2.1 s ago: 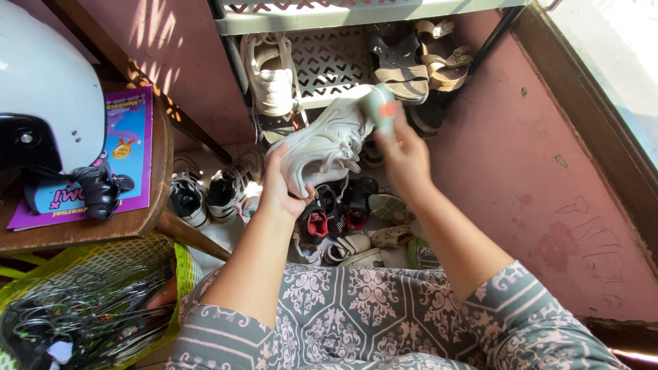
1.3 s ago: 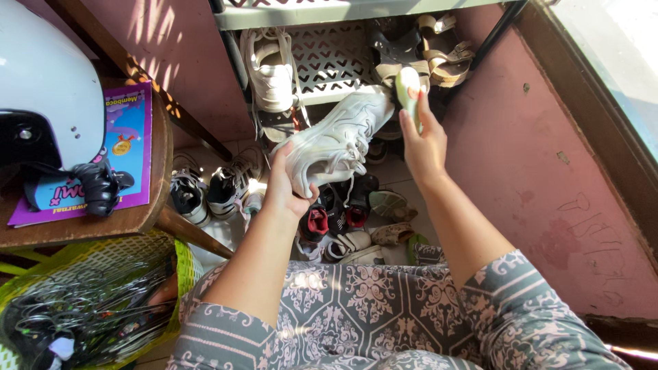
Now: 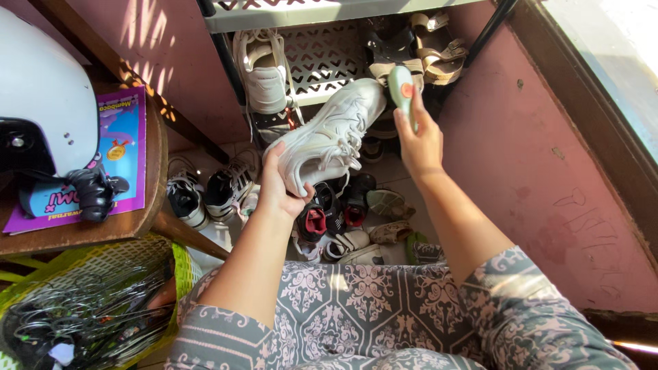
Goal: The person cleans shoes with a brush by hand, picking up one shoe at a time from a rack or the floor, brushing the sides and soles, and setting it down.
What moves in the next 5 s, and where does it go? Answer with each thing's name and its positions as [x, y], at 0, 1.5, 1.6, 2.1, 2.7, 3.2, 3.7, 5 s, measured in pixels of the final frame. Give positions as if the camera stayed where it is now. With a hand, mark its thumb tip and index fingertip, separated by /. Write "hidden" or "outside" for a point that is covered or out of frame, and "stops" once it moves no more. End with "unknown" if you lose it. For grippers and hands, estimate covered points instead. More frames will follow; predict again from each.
white sneaker: [329, 136] [313, 142] [330, 135] [330, 136] [334, 147] [328, 136] [339, 134] [323, 137]
pale green shoe brush: [402, 92] [343, 130] [316, 155] [329, 140] [389, 97] [393, 97] [456, 80] [372, 109]
left hand: [280, 142]/[293, 150] [292, 142]/[273, 151] [287, 143]/[273, 151] [282, 137]/[290, 144] [285, 146]/[298, 156] [277, 144]/[295, 150] [279, 142]/[308, 151] [279, 156]/[291, 146]
right hand: [392, 116]/[410, 90] [344, 148]/[358, 116] [330, 177]/[339, 144] [339, 162]/[346, 131] [379, 122]/[389, 103] [385, 125]/[400, 98] [420, 93]/[430, 105] [373, 132]/[388, 98]

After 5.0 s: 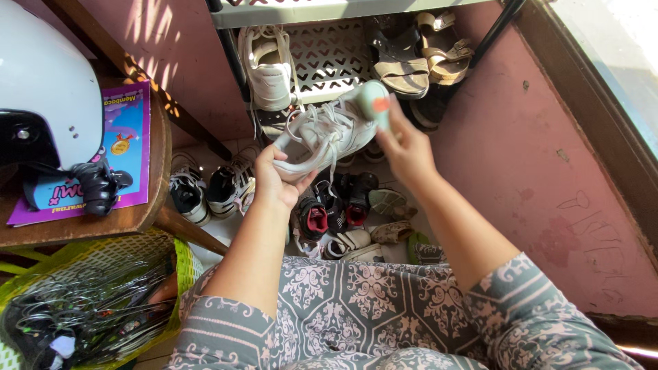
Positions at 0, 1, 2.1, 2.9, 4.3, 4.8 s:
white sneaker: [327, 134] [319, 125] [316, 91] stops
pale green shoe brush: [376, 107] [348, 119] [349, 80] [342, 96] [333, 239] [321, 237]
left hand: [282, 152]/[294, 142] [282, 155]/[290, 138] [299, 114]/[311, 121] [270, 133]/[284, 136] [308, 240]/[297, 231] [310, 227]/[293, 224]
right hand: [377, 130]/[393, 96] [347, 150]/[355, 117] [330, 108]/[342, 95] [328, 106]/[338, 98] [345, 246]/[336, 231] [329, 245]/[323, 225]

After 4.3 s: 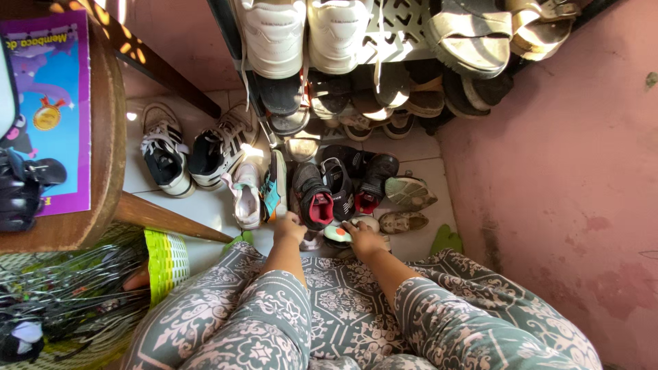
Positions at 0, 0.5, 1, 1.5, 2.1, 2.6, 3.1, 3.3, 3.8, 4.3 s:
pale green shoe brush: [339, 233] [326, 231] [321, 205] [322, 188] [420, 124] [476, 137] [395, 174] [429, 133] [457, 146] [383, 167]
small black and red sneaker: [314, 195] [313, 195] [311, 197] [311, 197] [367, 175] [383, 191] [358, 184] [367, 186] [378, 192] [359, 193]
left hand: [310, 229]/[297, 215] [314, 214]/[294, 205] [299, 193]/[306, 206] [308, 171]/[324, 168] [351, 193]/[321, 136] [367, 188]/[329, 131] [353, 182]/[319, 137] [354, 183]/[319, 141] [358, 186]/[324, 146] [356, 185]/[325, 149]
right hand: [352, 244]/[344, 223] [334, 242]/[330, 217] [318, 218]/[321, 207] [314, 209]/[316, 203] [414, 152]/[426, 112] [454, 165]/[512, 113] [385, 198]/[411, 154] [423, 170]/[443, 131] [444, 167]/[478, 117] [376, 200]/[391, 169]

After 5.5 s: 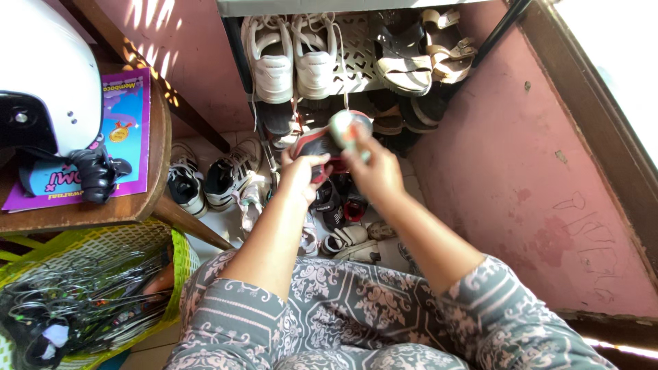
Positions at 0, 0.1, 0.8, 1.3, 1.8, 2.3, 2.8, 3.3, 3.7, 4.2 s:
pale green shoe brush: [350, 133] [338, 139] [393, 106] [386, 119] [354, 133] [310, 173] [309, 173] [320, 156] [311, 173] [341, 130]
small black and red sneaker: [322, 144] [322, 141] [342, 136] [325, 130] [329, 136] [334, 129] [324, 126] [323, 122] [318, 126] [326, 128]
left hand: [326, 156]/[303, 140] [325, 153]/[301, 139] [323, 146]/[328, 140] [294, 139]/[308, 137] [302, 138]/[324, 138] [296, 140]/[325, 146] [291, 138]/[321, 141] [291, 140]/[319, 138] [289, 139]/[322, 138] [295, 139]/[320, 139]
right hand: [350, 146]/[360, 118] [345, 157]/[350, 130] [385, 120]/[404, 85] [380, 133]/[396, 103] [346, 158]/[359, 125] [329, 191]/[317, 164] [327, 187]/[321, 160] [339, 181]/[327, 162] [329, 198]/[323, 168] [343, 164]/[342, 148]

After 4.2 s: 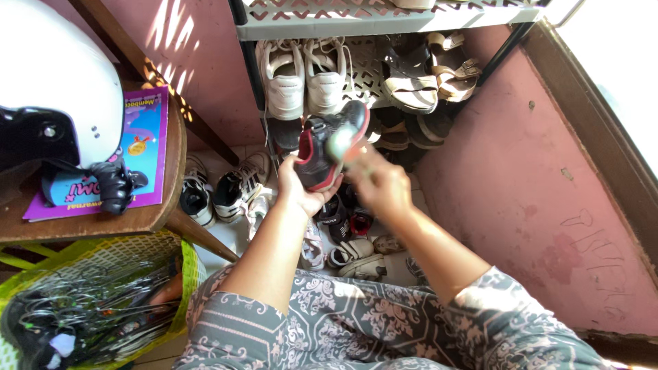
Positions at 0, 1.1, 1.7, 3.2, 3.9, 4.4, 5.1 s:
pale green shoe brush: [343, 147] [335, 160] [342, 152] [378, 131] [373, 136] [405, 121] [373, 127]
small black and red sneaker: [329, 144] [334, 152] [330, 150] [338, 155] [336, 141] [352, 144] [334, 139]
left hand: [298, 155]/[323, 155] [308, 161]/[331, 162] [305, 160]/[325, 160] [318, 166]/[333, 164] [322, 165]/[310, 143] [333, 168]/[325, 139] [313, 158]/[308, 121]
right hand: [346, 180]/[345, 164] [340, 180]/[347, 153] [347, 178]/[352, 155] [365, 150]/[384, 123] [373, 155]/[387, 132] [393, 132]/[410, 112] [376, 144]/[382, 117]

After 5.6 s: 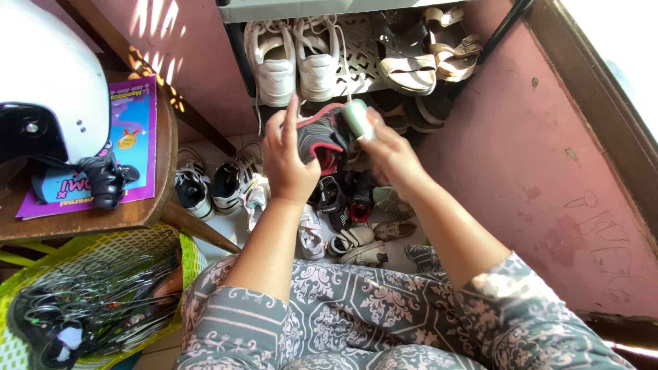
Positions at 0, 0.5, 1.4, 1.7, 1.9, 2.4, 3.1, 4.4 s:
pale green shoe brush: [358, 120] [357, 125] [342, 133] [352, 127] [355, 129] [342, 128] [344, 132] [409, 101]
small black and red sneaker: [324, 136] [325, 143] [320, 157] [324, 159] [322, 157] [320, 149] [310, 151] [370, 97]
left hand: [309, 148]/[293, 94] [312, 152]/[298, 97] [338, 156]/[277, 100] [339, 159]/[285, 99] [325, 146]/[293, 112] [305, 144]/[306, 118] [293, 154]/[287, 111] [311, 127]/[326, 127]
right hand: [366, 140]/[369, 111] [356, 145]/[360, 114] [343, 157]/[346, 122] [340, 161]/[354, 129] [334, 168]/[343, 152] [338, 155]/[356, 119] [344, 151]/[351, 125] [376, 116]/[382, 108]

